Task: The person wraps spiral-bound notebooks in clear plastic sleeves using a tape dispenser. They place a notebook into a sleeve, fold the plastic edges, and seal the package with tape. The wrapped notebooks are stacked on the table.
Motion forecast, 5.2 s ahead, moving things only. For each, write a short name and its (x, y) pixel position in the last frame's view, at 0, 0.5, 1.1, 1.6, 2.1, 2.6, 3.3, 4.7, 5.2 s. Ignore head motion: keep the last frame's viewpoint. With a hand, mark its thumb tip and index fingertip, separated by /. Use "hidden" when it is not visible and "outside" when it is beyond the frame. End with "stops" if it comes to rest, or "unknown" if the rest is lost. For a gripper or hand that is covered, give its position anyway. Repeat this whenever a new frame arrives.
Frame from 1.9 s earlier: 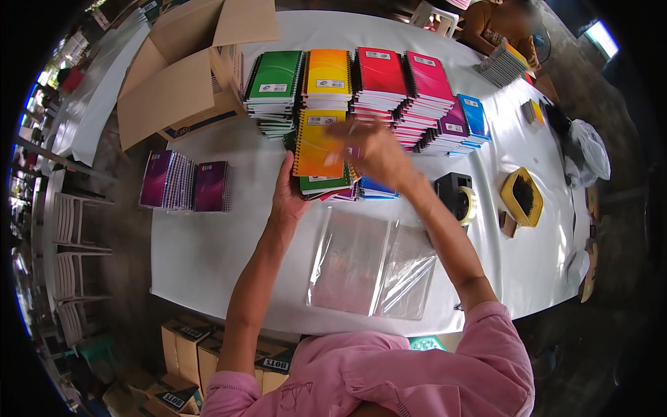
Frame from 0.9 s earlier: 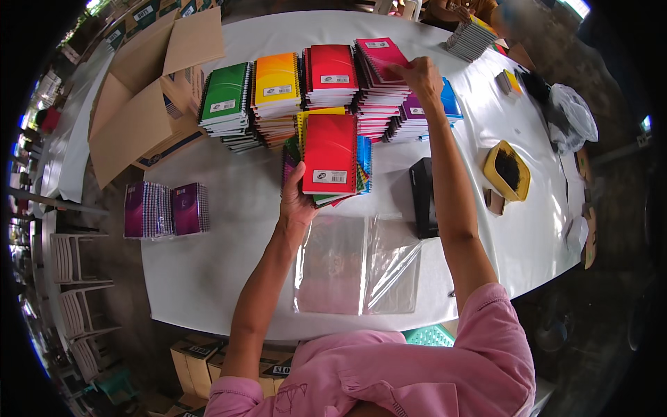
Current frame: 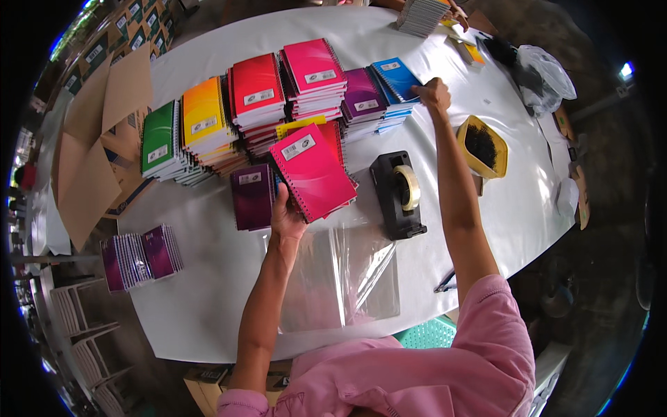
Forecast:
bundle of assorted spiral notebooks: (316, 172) (326, 205) (311, 277) (318, 277) (317, 280) (319, 284) (383, 270) (344, 266) (339, 271)
pink spiral notebook: (313, 172) (332, 252) hidden hidden hidden hidden hidden hidden hidden
blue spiral notebook: (398, 79) (327, 199) (322, 296) (322, 298) (323, 301) (346, 293) (385, 277) (346, 269) (341, 274)
clear plastic sleeve: (339, 276) (339, 276) (339, 276) (339, 276) (339, 276) (339, 276) (326, 266) (334, 289) (334, 289)
left hand: (272, 186)/(297, 171) (284, 217)/(311, 197) (313, 302)/(282, 241) (321, 296)/(295, 252) (316, 301)/(300, 262) (319, 296)/(294, 262) (325, 298)/(316, 275) (332, 310)/(335, 292) (327, 288)/(314, 266)
right hand: (414, 85)/(428, 87) (320, 182)/(316, 135) (320, 301)/(327, 251) (326, 301)/(329, 257) (377, 284)/(379, 268) (319, 301)/(327, 263) (386, 273)/(382, 259) (352, 268)/(358, 254) (361, 276)/(363, 257)

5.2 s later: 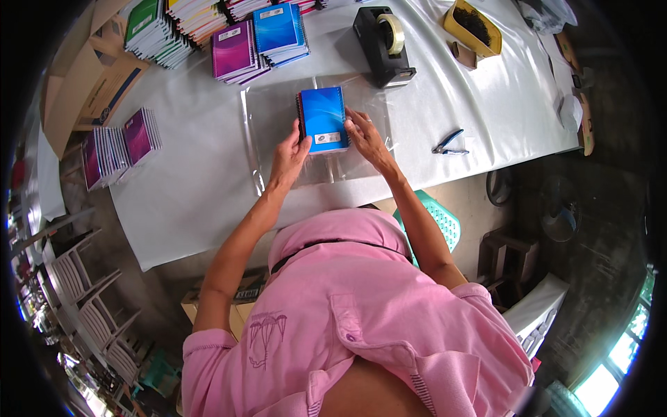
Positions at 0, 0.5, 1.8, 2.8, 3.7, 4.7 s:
clear plastic sleeve: (318, 136) (319, 132) (321, 125) (316, 128) (311, 130) (317, 122)
left hand: (309, 138)/(296, 121) (306, 121)/(289, 101) (323, 114)/(296, 98) unknown
right hand: (346, 123)/(349, 110) (372, 136)/(384, 138) (339, 154)/(317, 143) (348, 136)/(328, 128) (337, 144)/(324, 131) (315, 139)/(322, 139)

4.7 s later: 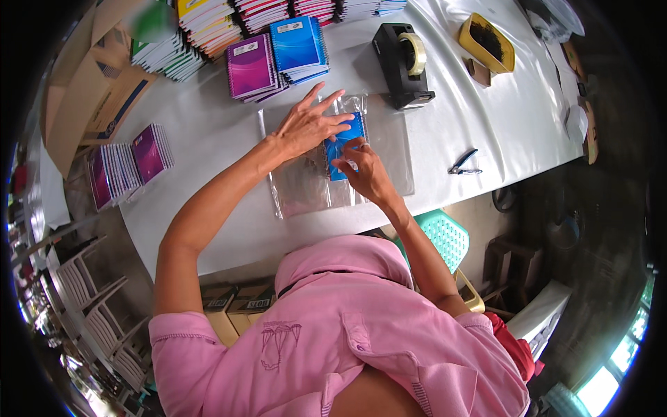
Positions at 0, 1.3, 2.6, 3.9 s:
bundle of assorted spiral notebooks: (343, 146) (344, 148) (349, 147) (356, 139)
clear plastic sleeve: (343, 146) (345, 151) (352, 149) (356, 139)
left hand: (331, 133)/(348, 128) (337, 133)/(381, 95) (348, 140)/(365, 82) (333, 161)/(337, 140)
right hand: (339, 162)/(345, 162) (424, 86)/(421, 89) (349, 151)/(375, 141) (370, 168)/(378, 137)

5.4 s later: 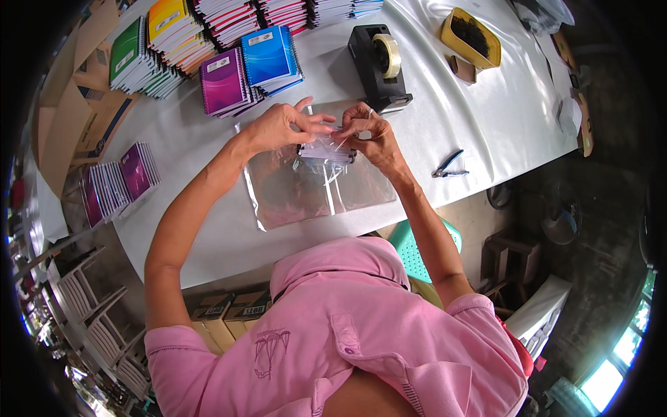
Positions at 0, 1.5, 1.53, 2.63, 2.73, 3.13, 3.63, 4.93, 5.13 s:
bundle of assorted spiral notebooks: (326, 148) (336, 151) (335, 151) (336, 145) (338, 142) (319, 147) stops
left hand: (312, 149)/(327, 134) (317, 173)/(338, 156) (318, 173)/(339, 155) (313, 167)/(290, 109) (303, 169)/(276, 114) (292, 130)/(281, 98) (287, 167)/(283, 144) (303, 148)/(314, 135) (302, 159)/(312, 134)
right hand: (338, 147)/(336, 136) (379, 146)/(378, 152) (368, 151)/(368, 160) (341, 167)/(345, 132) (335, 166)/(350, 123) (354, 153)/(347, 144) (346, 166)/(343, 135) (324, 141)/(323, 131) (326, 146)/(318, 137)

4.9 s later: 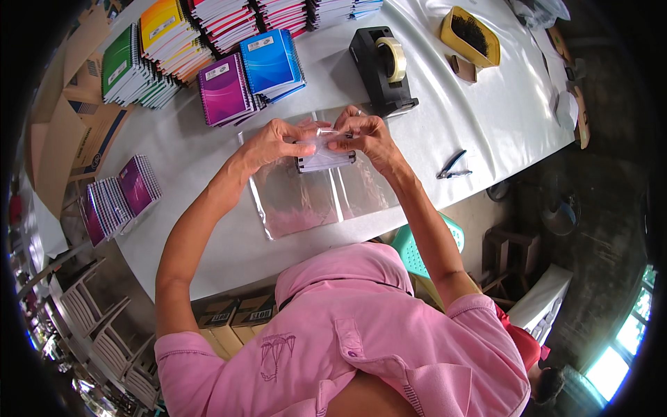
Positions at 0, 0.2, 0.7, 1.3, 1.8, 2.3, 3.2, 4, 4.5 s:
bundle of assorted spiral notebooks: (325, 151) (325, 154) (328, 153) (329, 152) (332, 153) (331, 182) (129, 187) stops
clear plastic sleeve: (325, 147) (325, 152) (328, 153) (329, 152) (332, 153) (331, 182) (129, 187) stops
purple spiral notebook: hidden hidden hidden hidden hidden hidden hidden outside (245, 41)
left hand: (312, 158)/(320, 143) (310, 169)/(319, 142) (305, 176)/(324, 148) (306, 172)/(325, 145) (312, 175)/(329, 141) (335, 207)/(342, 172) (105, 256)/(91, 263) (290, 27)/(323, 27) (210, 32)/(253, 24)
right hand: (332, 150)/(331, 140) (334, 155)/(327, 147) (404, 96)/(407, 96) (411, 123)/(416, 124) (334, 174)/(336, 186) (352, 173)/(343, 176) (167, 156)/(167, 136) (358, 20)/(348, 8) outside

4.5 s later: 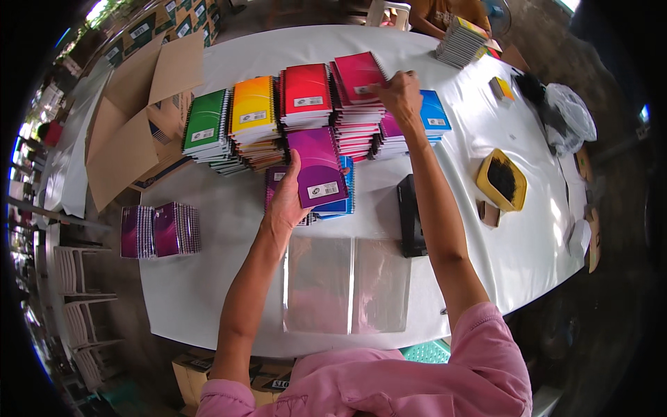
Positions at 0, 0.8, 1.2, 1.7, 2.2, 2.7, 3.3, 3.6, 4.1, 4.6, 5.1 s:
pink spiral notebook: (361, 77) (280, 186) hidden hidden hidden hidden hidden hidden hidden hidden hidden
red spiral notebook: (307, 88) (303, 90) (257, 187) (248, 213) (216, 237) (228, 230) (255, 221) (266, 230) hidden hidden hidden
yellow spiral notebook: (253, 103) (253, 103) (253, 103) (203, 183) (200, 203) hidden hidden hidden hidden hidden hidden
green spiral notebook: (205, 119) (205, 119) (205, 119) (205, 119) (203, 121) (207, 200) (211, 170) (231, 173) hidden hidden hidden
green spiral notebook: hidden hidden hidden hidden hidden (202, 119) (222, 206) (237, 211) (272, 233) (292, 225) (327, 234)
yellow spiral notebook: hidden hidden hidden (216, 112) (216, 112) (216, 112) (243, 107) (220, 145) (267, 192) (316, 199) hidden
red spiral notebook: hidden hidden (281, 91) (281, 91) (281, 91) (281, 91) (281, 91) (281, 91) (298, 92) (289, 182) (315, 181)
pink spiral notebook: hidden (351, 81) (351, 81) (351, 81) (351, 81) (351, 81) (351, 81) (351, 81) (351, 81) (354, 82) (343, 187)
left hand: (292, 149)/(327, 150) (250, 173)/(282, 164) (236, 179)/(256, 171) (200, 192)/(238, 185) (181, 213)/(207, 194) (181, 203)/(207, 193) (195, 192)/(218, 184) (205, 195)/(238, 188) (244, 185)/(272, 177) (260, 175)/(285, 165) (298, 175)/(330, 172)
right hand: (375, 81)/(391, 79) (320, 113)/(310, 96) (260, 157)/(252, 136) (226, 153)/(204, 160) (226, 134)/(208, 127) (220, 143)/(205, 136) (259, 127)/(252, 116) (256, 130)/(240, 130) (321, 111)/(304, 101) (352, 109)/(346, 93) (368, 142)/(355, 140)

